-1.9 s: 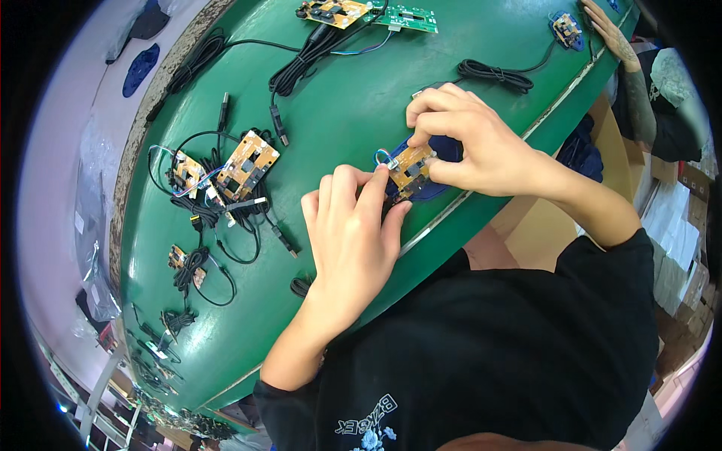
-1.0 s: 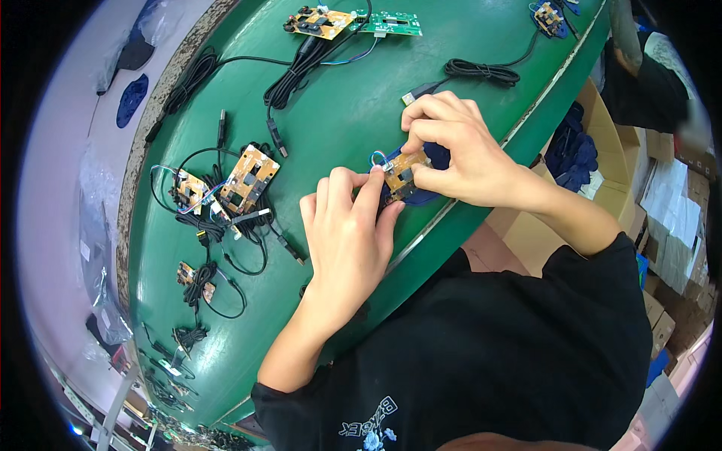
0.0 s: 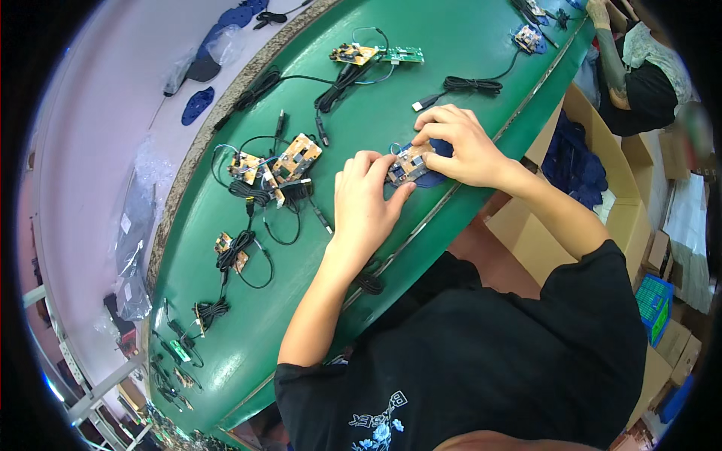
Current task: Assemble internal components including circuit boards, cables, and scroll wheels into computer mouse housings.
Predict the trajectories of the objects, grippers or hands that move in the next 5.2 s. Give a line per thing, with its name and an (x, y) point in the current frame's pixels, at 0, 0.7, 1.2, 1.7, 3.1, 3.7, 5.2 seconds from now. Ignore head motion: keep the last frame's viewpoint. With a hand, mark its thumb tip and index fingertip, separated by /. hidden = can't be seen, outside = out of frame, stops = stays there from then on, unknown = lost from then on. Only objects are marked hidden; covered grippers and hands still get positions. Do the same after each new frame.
orange circuit board with USB cable: (410, 163) (426, 137) (446, 114) (467, 90) stops
blue mouse base: (426, 174) (433, 147) hidden hidden hidden hidden (476, 101)
blue mouse base: (197, 105) (197, 105) (197, 105) (316, 242) (309, 266) stops
small clear plastic lens: hidden hidden hidden hidden hidden (196, 191) (312, 254)
left hand: (409, 188)/(392, 158) (421, 162)/(409, 136) (269, 340)/(269, 309) outside outside (283, 332)/(282, 322) (307, 262)/(281, 234)
right hand: (427, 156)/(422, 145) (452, 144)/(440, 125) (226, 81)/(207, 85) (319, 235)/(313, 231) (178, 158)/(175, 150) (203, 194)/(197, 184) (319, 138)/(306, 123)

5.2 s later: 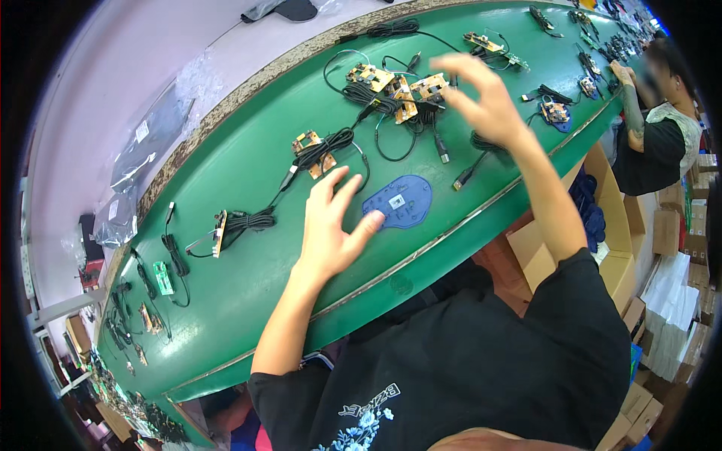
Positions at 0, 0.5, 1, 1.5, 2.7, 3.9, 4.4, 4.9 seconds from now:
orange circuit board with USB cable: (430, 88) outside (310, 203) (408, 272) (392, 187) (390, 183) (392, 205) (392, 205)
left hand: (376, 217)/(359, 178) (321, 183)/(303, 161) (334, 235)/(316, 224) (366, 275)/(359, 267) (358, 240)/(369, 219) (374, 220)/(373, 204) (372, 222)/(382, 194) (393, 230)/(384, 194)
right hand: (441, 97)/(434, 79) outside (366, 134)/(338, 131) (411, 286)/(390, 249) (381, 196)/(374, 174) (393, 201)/(375, 166) (414, 223)/(401, 206) (411, 225)/(396, 202)

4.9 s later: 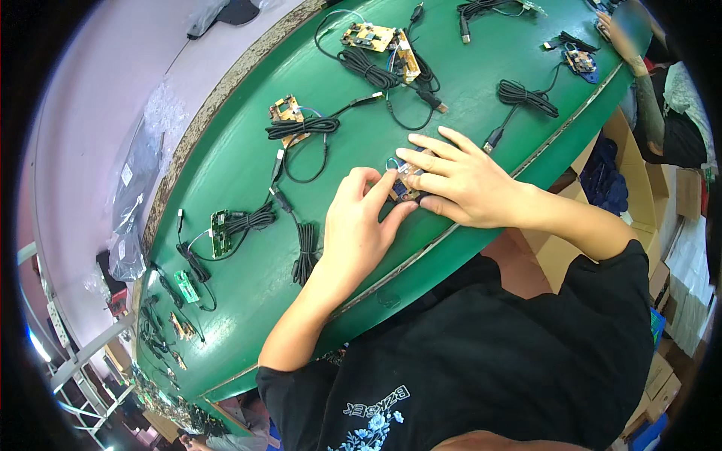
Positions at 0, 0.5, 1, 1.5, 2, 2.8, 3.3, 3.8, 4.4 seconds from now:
blue mouse base: (420, 186) (438, 190) (440, 187) (443, 191) (445, 195) (530, 144) (536, 138) (552, 132) (552, 132)
orange circuit board with USB cable: (405, 183) (424, 178) (427, 175) (426, 179) (427, 188) (529, 144) (538, 137) (542, 122) (542, 122)
blue mouse base: outside outside outside outside outside outside outside outside (349, 192)
left hand: (409, 208)/(394, 171) (410, 217)/(400, 181) (414, 212)/(405, 178) (413, 209)/(403, 177) (416, 208)/(394, 165) (288, 276)/(268, 263) (396, 354)/(396, 344) (348, 263)/(347, 253) (376, 304)/(378, 294)
right hand: (427, 201)/(409, 178) (449, 190)/(439, 170) (454, 182)/(444, 167) (444, 176)/(440, 161) (450, 188)/(439, 146) (523, 141)/(511, 113) (544, 152)/(528, 117) outside (355, 139)/(347, 126)

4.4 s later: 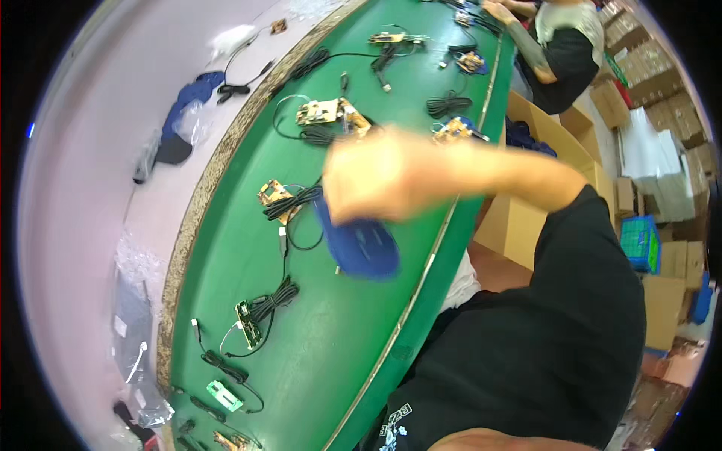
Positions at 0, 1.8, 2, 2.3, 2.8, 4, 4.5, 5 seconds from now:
blue mouse base: (359, 239) (349, 341) stops
orange circuit board with USB cable: (319, 112) hidden hidden outside (531, 23) hidden hidden (330, 384)
left hand: (407, 345)/(405, 336) (322, 330)/(296, 319) (176, 248)/(165, 242) (177, 245)/(170, 239) (164, 256)/(159, 249) (348, 307)/(341, 294) outside (344, 423)/(340, 413)

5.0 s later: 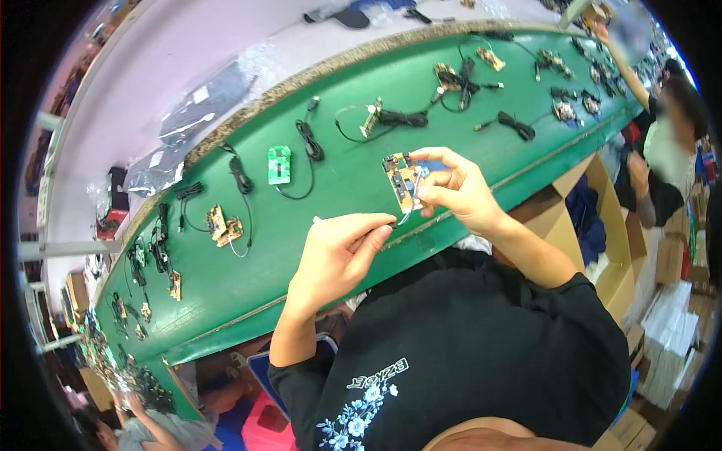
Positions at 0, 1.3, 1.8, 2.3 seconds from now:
orange circuit board with USB cable: (402, 180) (418, 233) (453, 267) (443, 226)
right hand: (416, 190)/(406, 159) (426, 232)/(423, 219) (458, 284)/(450, 259) (446, 236)/(433, 213)

